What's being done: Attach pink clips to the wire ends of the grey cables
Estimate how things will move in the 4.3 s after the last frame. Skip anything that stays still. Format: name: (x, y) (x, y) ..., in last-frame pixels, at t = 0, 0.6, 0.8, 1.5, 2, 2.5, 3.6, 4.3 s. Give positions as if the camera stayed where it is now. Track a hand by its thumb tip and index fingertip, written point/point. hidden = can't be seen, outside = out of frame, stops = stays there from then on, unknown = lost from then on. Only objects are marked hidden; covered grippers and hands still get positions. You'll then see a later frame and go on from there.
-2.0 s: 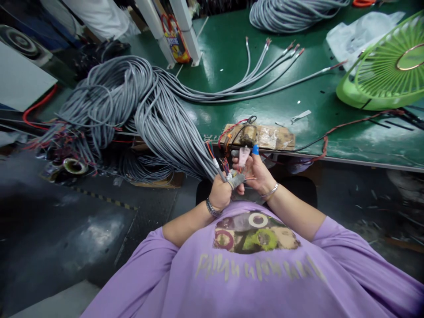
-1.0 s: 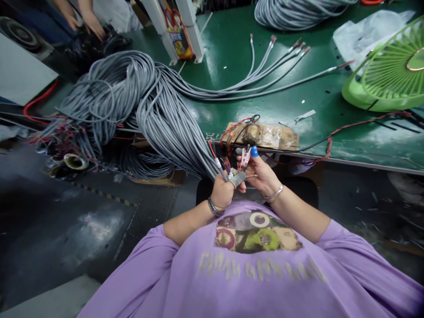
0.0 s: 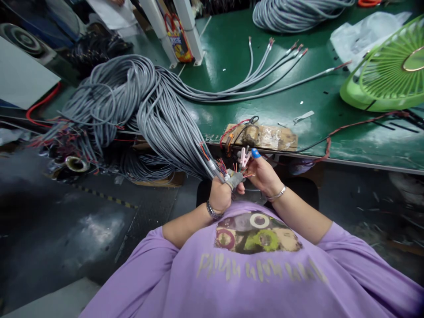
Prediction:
left hand: (242, 173)/(240, 180) (244, 172)/(242, 180) (243, 173)/(241, 180) (239, 171)/(239, 178) (241, 171)/(242, 178) (240, 179)/(239, 188) (242, 184)/(241, 191) (238, 178)/(239, 187)
right hand: (251, 146)/(243, 156) (251, 144)/(238, 158) (255, 143)/(241, 156) (254, 145)/(240, 159) (251, 146)/(232, 158) (250, 164)/(244, 172) (237, 177)/(241, 179) (236, 174)/(235, 174)

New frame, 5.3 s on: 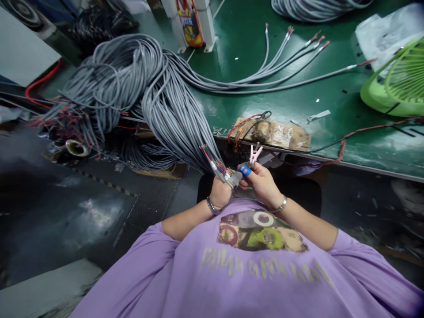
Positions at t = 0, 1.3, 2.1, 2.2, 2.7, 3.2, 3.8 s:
left hand: (243, 174)/(244, 181) (238, 170)/(238, 178) (255, 169)/(249, 175) (255, 170)/(249, 176) (253, 173)/(248, 179) (254, 167)/(250, 176) (248, 171)/(247, 178)
right hand: (241, 168)/(242, 170) (246, 172)/(251, 175) (267, 139)/(248, 155) (266, 138)/(248, 155) (271, 138)/(251, 153) (265, 140)/(248, 155) (270, 138)/(251, 153)

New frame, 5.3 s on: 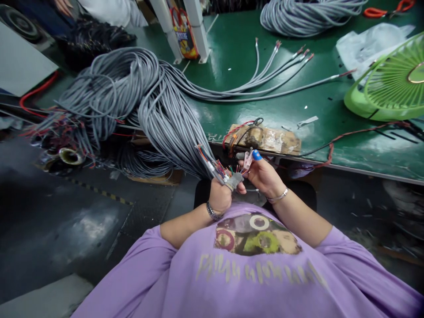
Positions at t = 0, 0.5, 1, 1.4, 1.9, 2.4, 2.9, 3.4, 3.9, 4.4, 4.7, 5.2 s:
left hand: (240, 174)/(240, 181) (247, 171)/(245, 180) (243, 178)/(243, 187) (254, 189)/(246, 194) (244, 178)/(243, 186) (240, 178)/(240, 182) (241, 175)/(241, 179) (246, 173)/(245, 181) (242, 177)/(241, 183) (246, 174)/(241, 181) (248, 175)/(243, 181) (242, 176)/(242, 181)
right hand: (254, 147)/(244, 159) (256, 146)/(244, 161) (258, 154)/(245, 169) (244, 179)/(244, 181) (246, 177)/(246, 178) (240, 175)/(245, 177) (252, 155)/(245, 165) (258, 144)/(242, 156) (259, 145)/(244, 157) (258, 145)/(241, 158) (259, 144)/(245, 156) (254, 149)/(245, 160)

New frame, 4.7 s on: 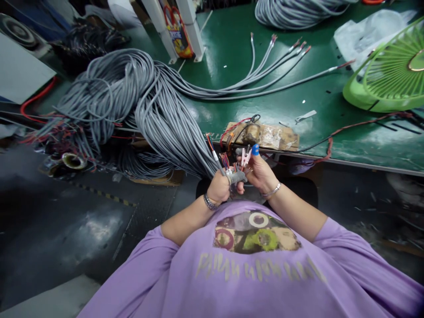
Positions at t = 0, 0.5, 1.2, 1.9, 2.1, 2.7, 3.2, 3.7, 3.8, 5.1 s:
bundle of grey cables: (162, 117) (161, 116) (160, 116) (160, 119) (158, 122) (149, 132) (156, 135) (154, 130) (154, 131) (158, 126)
left hand: (245, 173)/(242, 179) (240, 174)/(241, 179) (241, 171)/(242, 177) (235, 179)/(237, 185) (234, 179)/(236, 180) (241, 193)/(236, 171) (236, 202)/(241, 178) (238, 190)/(237, 185) (244, 194)/(241, 191) (239, 181)/(237, 187)
right hand: (256, 141)/(243, 154) (251, 146)/(243, 158) (251, 142)/(243, 154) (259, 148)/(246, 161) (256, 156)/(248, 166) (236, 194)/(232, 185) (240, 191)/(242, 186) (246, 191)/(247, 189) (245, 191)/(245, 189) (240, 184)/(242, 181)

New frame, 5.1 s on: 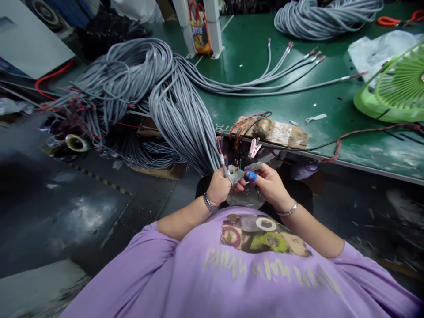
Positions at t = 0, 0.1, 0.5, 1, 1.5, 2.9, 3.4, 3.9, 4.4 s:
bundle of grey cables: (174, 106) (174, 107) (174, 106) (177, 104) (176, 105) (177, 102) stops
left hand: (245, 171)/(242, 178) (249, 175)/(243, 181) (243, 170)/(239, 178) (248, 176)/(241, 179) (245, 174)/(240, 180) (248, 167)/(241, 173) (250, 164)/(244, 170) (252, 168)/(246, 174) (252, 163)/(247, 171)
right hand: (246, 174)/(248, 172) (245, 171)/(249, 173) (250, 167)/(250, 169) (244, 172)/(248, 175) (249, 167)/(247, 168) (257, 146)/(253, 154) (264, 135)/(249, 147) (271, 134)/(249, 150) (265, 135)/(251, 149)

